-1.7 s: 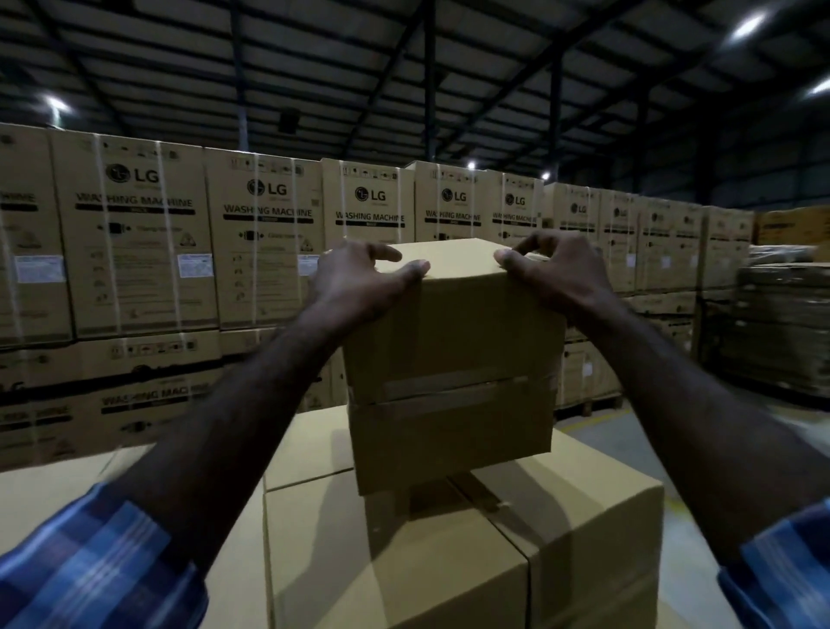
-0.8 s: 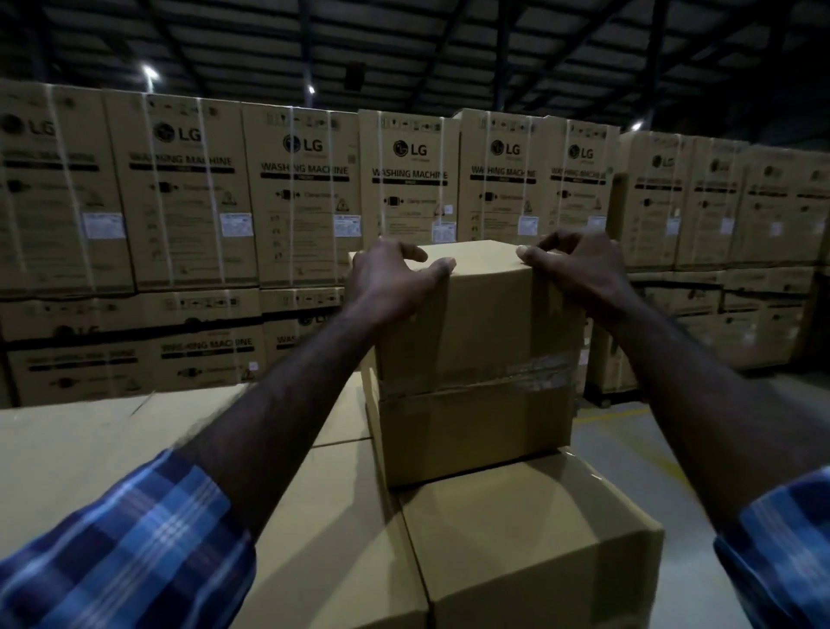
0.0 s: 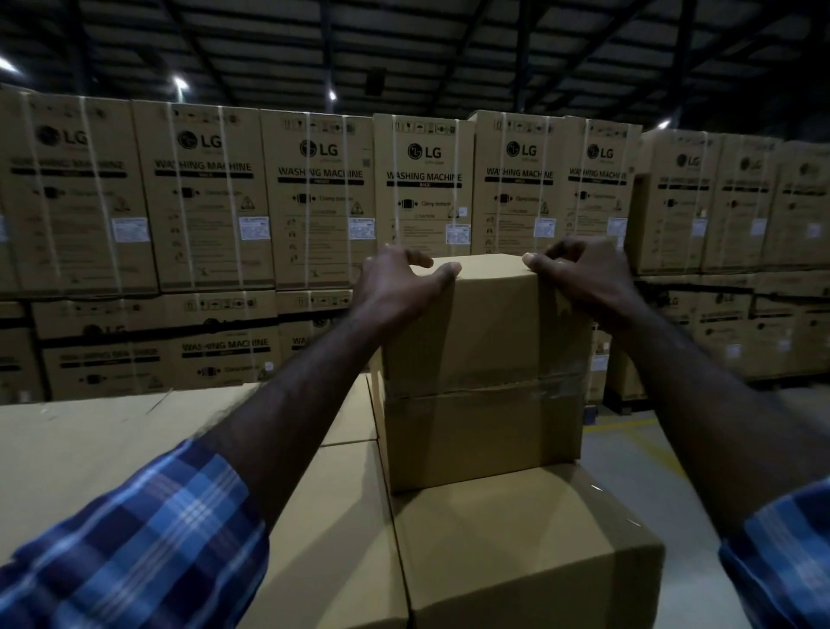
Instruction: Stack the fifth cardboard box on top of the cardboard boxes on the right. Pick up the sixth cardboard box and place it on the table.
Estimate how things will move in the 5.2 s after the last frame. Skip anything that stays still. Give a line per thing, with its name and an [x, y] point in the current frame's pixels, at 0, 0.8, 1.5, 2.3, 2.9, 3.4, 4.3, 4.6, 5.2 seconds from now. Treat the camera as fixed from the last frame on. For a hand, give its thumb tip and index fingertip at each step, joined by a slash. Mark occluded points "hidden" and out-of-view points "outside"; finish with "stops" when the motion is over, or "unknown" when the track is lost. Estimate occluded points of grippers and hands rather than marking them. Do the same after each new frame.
left hand: [458, 264]/[430, 257] [448, 257]/[420, 265] [434, 260]/[401, 228] outside outside outside outside outside outside
right hand: [528, 256]/[539, 255] [517, 253]/[532, 265] [465, 259]/[488, 267] outside outside outside outside outside outside

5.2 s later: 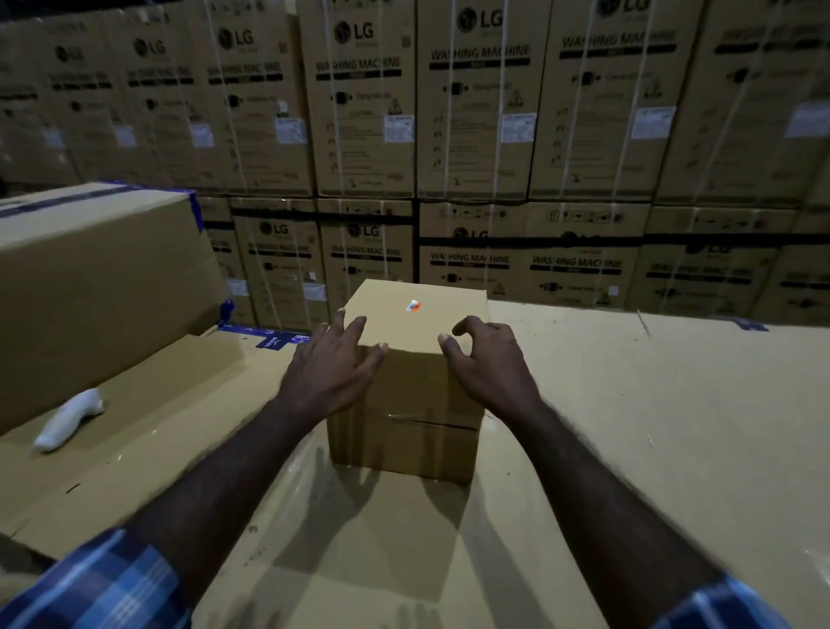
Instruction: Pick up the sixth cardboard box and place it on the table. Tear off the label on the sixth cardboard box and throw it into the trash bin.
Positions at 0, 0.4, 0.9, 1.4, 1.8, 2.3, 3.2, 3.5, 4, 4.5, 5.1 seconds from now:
small taped cardboard box: [409, 379] [407, 376] [409, 376] [434, 368] [486, 363] [708, 419] outside outside outside outside outside
small white and orange label: [414, 305] [414, 305] [414, 305] [440, 287] [499, 271] [718, 275] outside outside outside outside outside
left hand: [385, 344]/[362, 311] [365, 333]/[349, 315] [370, 329]/[353, 309] [407, 305]/[388, 290] [464, 298]/[440, 274] [715, 324]/[643, 283] outside outside outside outside outside
right hand: [443, 334]/[455, 327] [433, 334]/[451, 328] [445, 331]/[466, 328] [475, 303]/[497, 298] [549, 301]/[572, 299] outside outside outside outside outside outside

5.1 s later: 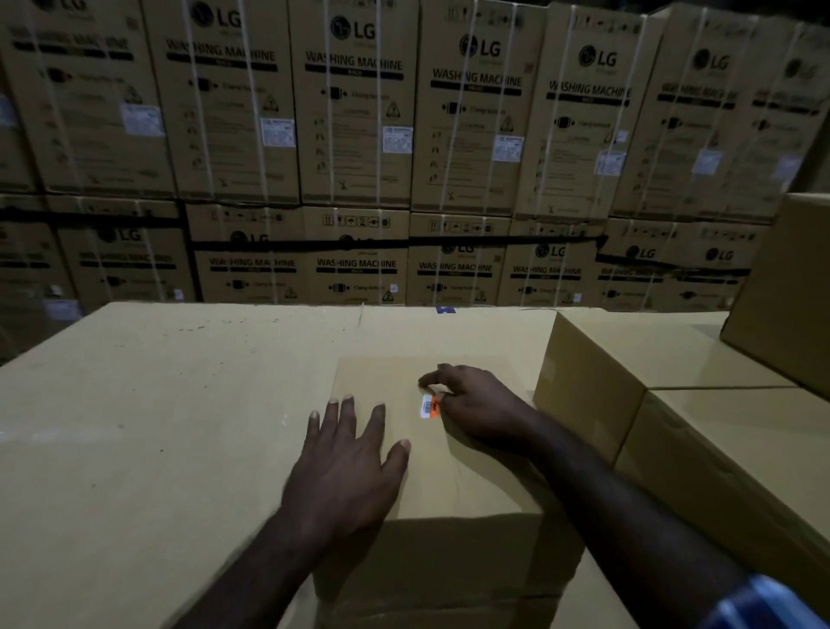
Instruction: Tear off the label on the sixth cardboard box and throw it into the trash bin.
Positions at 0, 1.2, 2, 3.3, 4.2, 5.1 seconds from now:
small white and orange label: [429, 406] [451, 405] [453, 423] [431, 427] [479, 423] [701, 525]
left hand: [405, 439]/[381, 393] [403, 440]/[381, 394] [403, 439]/[381, 393] [403, 438]/[381, 393] [416, 435]/[388, 386] [669, 531]/[629, 407]
right hand: [441, 395]/[421, 381] [460, 375]/[452, 387] [456, 390]/[451, 405] [437, 393]/[431, 403] [491, 385]/[490, 399] [741, 482]/[747, 455]

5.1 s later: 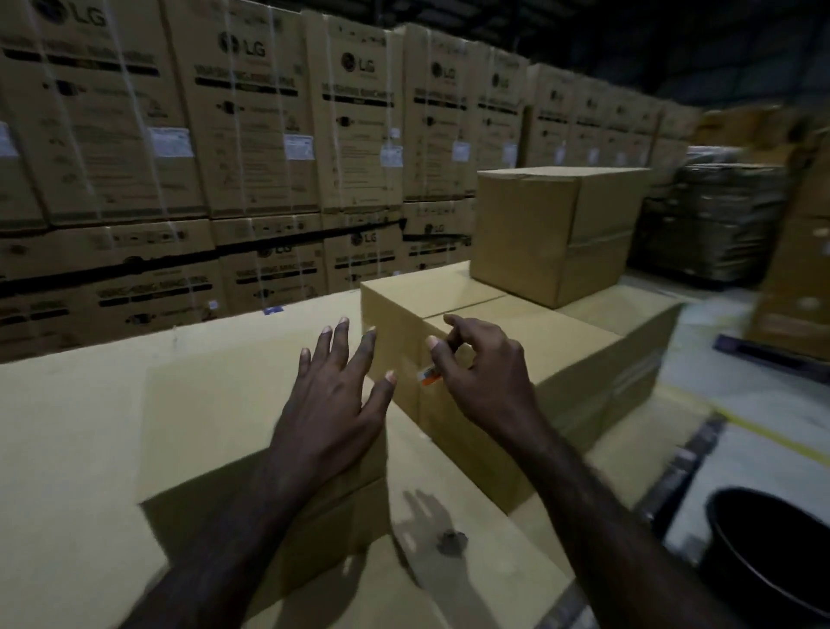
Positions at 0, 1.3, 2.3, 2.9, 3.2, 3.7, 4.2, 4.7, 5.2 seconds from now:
small white and orange label: [429, 375] outside [769, 560] [750, 594] stops
left hand: [393, 373]/[373, 317] outside [827, 455]/[792, 433] [816, 465]/[792, 435] [816, 466]/[792, 437] [815, 465]/[796, 437] [814, 470]/[797, 441] outside/[822, 424] outside
right hand: [432, 338]/[440, 326] outside [829, 496]/outside outside/[828, 531] outside outside outside outside outside

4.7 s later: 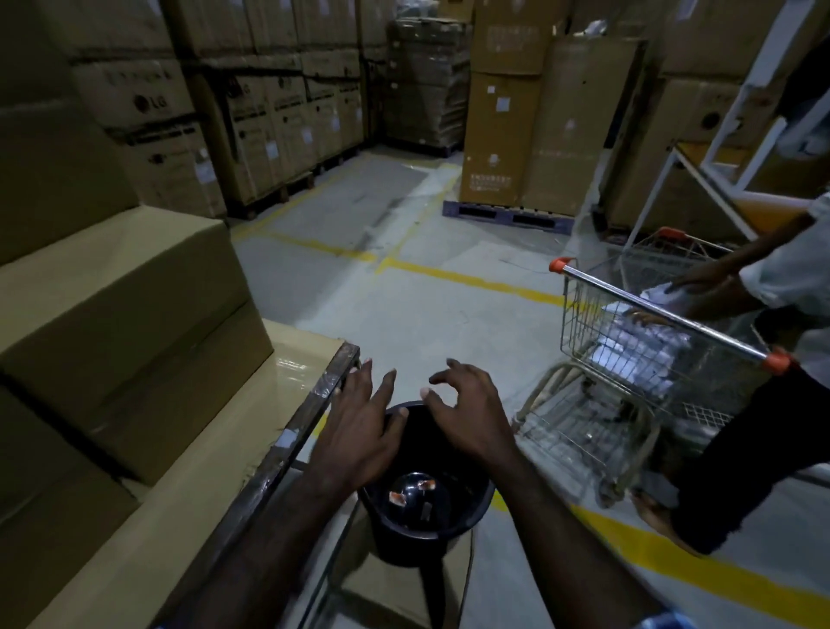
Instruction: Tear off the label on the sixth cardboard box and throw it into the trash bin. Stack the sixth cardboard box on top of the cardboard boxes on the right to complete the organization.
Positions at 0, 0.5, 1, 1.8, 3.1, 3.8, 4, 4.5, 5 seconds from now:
left hand: [404, 402]/[390, 360] [354, 405]/[310, 340] unknown
right hand: [426, 393]/[429, 380] [371, 357]/[374, 340] unknown

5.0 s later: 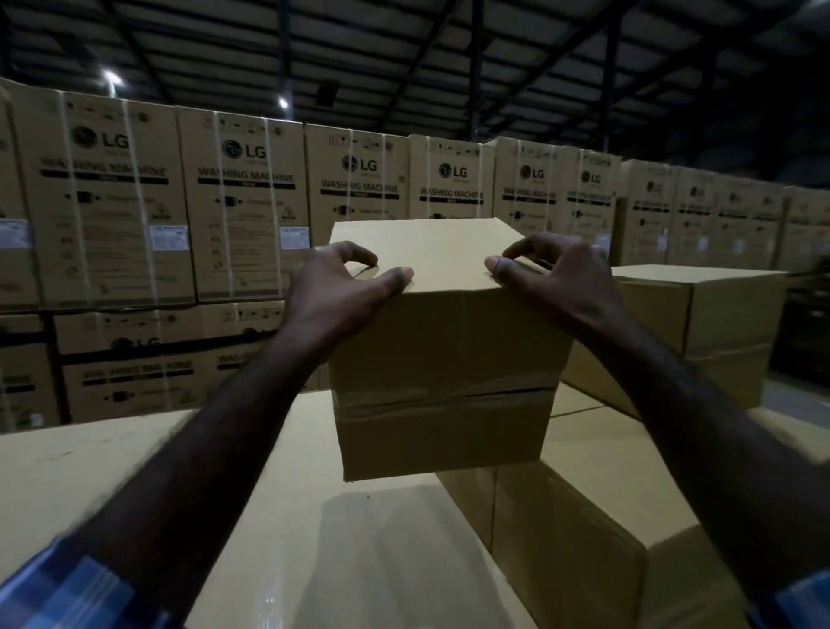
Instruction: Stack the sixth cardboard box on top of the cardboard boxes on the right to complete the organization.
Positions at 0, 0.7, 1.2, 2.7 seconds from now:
small taped cardboard box: [444, 348] [608, 356] [614, 362] [615, 358]
left hand: [408, 266]/[375, 248] [591, 271]/[550, 266] [590, 272]/[553, 274] [578, 258]/[543, 258]
right hand: [491, 262]/[504, 252] [642, 263]/[636, 266] [650, 266]/[637, 277] [640, 267]/[634, 279]

